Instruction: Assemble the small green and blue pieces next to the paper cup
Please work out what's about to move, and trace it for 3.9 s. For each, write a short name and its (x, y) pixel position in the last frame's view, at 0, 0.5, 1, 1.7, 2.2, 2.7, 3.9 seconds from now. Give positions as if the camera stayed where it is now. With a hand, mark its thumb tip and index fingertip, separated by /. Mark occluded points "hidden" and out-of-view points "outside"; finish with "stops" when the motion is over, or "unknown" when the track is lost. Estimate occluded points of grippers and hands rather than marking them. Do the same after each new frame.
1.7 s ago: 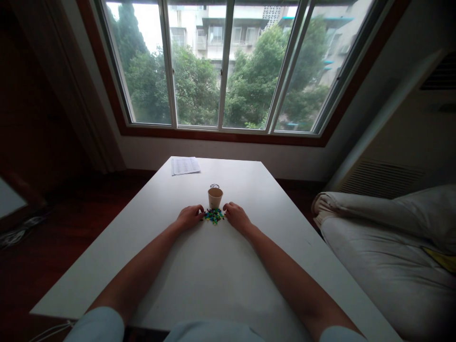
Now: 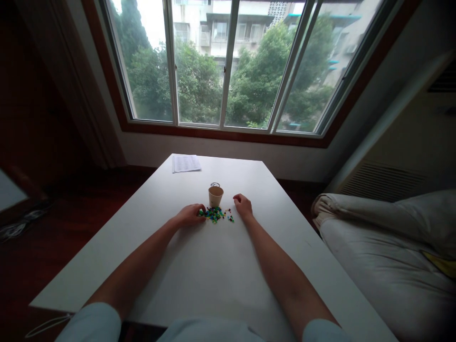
left hand: (205, 218)/(206, 213) (204, 216)/(207, 214) (205, 216)/(208, 214) (205, 214)/(208, 215) (207, 209)/(207, 209) (213, 201)/(214, 203) (213, 207)/(215, 205)
right hand: (237, 201)/(234, 199) (231, 202)/(229, 203) (228, 203)/(226, 204) stops

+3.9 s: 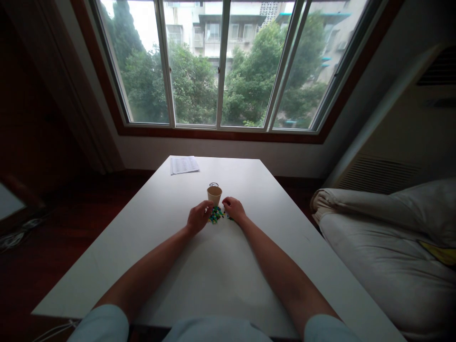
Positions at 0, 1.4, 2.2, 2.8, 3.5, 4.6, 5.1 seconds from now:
left hand: (211, 207)/(213, 205) (213, 209)/(217, 192) (211, 210)/(216, 195) (206, 208)/(209, 195) stops
right hand: (226, 204)/(223, 204) (225, 204)/(223, 204) (226, 203)/(224, 203) (227, 213)/(230, 210) (231, 215)/(229, 213) (230, 225)/(226, 215) (231, 217)/(228, 216)

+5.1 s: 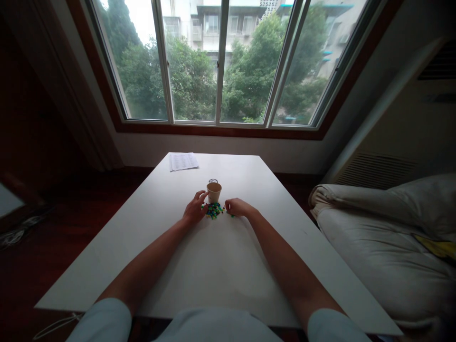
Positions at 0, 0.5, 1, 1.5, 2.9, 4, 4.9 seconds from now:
small blue bead: (226, 208) (226, 207) (225, 200) (218, 182) hidden hidden hidden
right hand: (231, 212)/(228, 212) (230, 211)/(227, 209) (230, 202)/(227, 202) (222, 184)/(219, 184) (227, 206)/(225, 206) (222, 188)/(219, 190) (220, 190)/(217, 191)

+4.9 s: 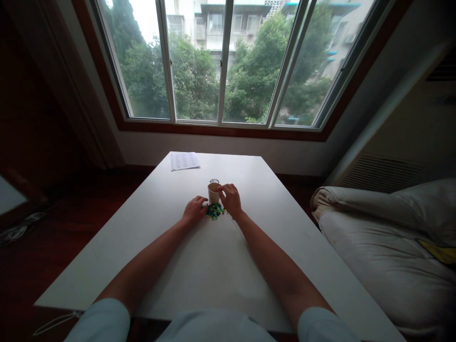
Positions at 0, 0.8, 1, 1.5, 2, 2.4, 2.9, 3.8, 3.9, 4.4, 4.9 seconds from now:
right hand: (222, 191)/(219, 191) (226, 210)/(228, 208) (226, 214)/(226, 210) (227, 211)/(226, 209) (229, 209)/(227, 207) (229, 206)/(227, 206) (227, 205)/(226, 205) (227, 203)/(225, 204) (227, 203)/(224, 203) (227, 205)/(226, 204) (228, 205)/(226, 206)

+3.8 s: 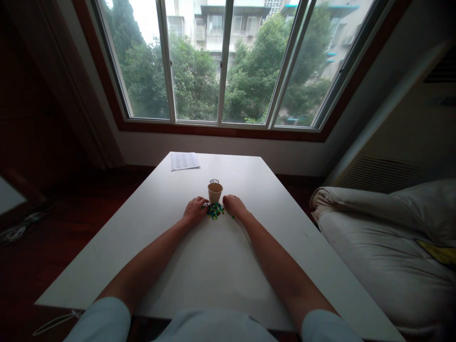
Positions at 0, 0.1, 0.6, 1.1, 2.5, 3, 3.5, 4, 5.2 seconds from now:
right hand: (227, 203)/(224, 204) (227, 203)/(224, 203) (226, 205)/(225, 204) (228, 206)/(226, 206) (224, 202)/(220, 201) (229, 195)/(224, 194) (223, 188)/(219, 189) (218, 188)/(215, 190) (230, 219)/(229, 214)

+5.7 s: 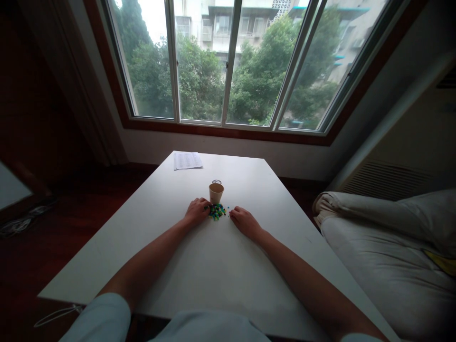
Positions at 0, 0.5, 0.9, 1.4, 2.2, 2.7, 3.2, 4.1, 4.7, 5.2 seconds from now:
right hand: (233, 216)/(231, 219) (232, 215)/(227, 214) (233, 212)/(230, 214) (235, 208)/(232, 208) (240, 220)/(237, 211) (238, 214)/(236, 213) (239, 212)/(234, 212) (232, 213)/(231, 211) stops

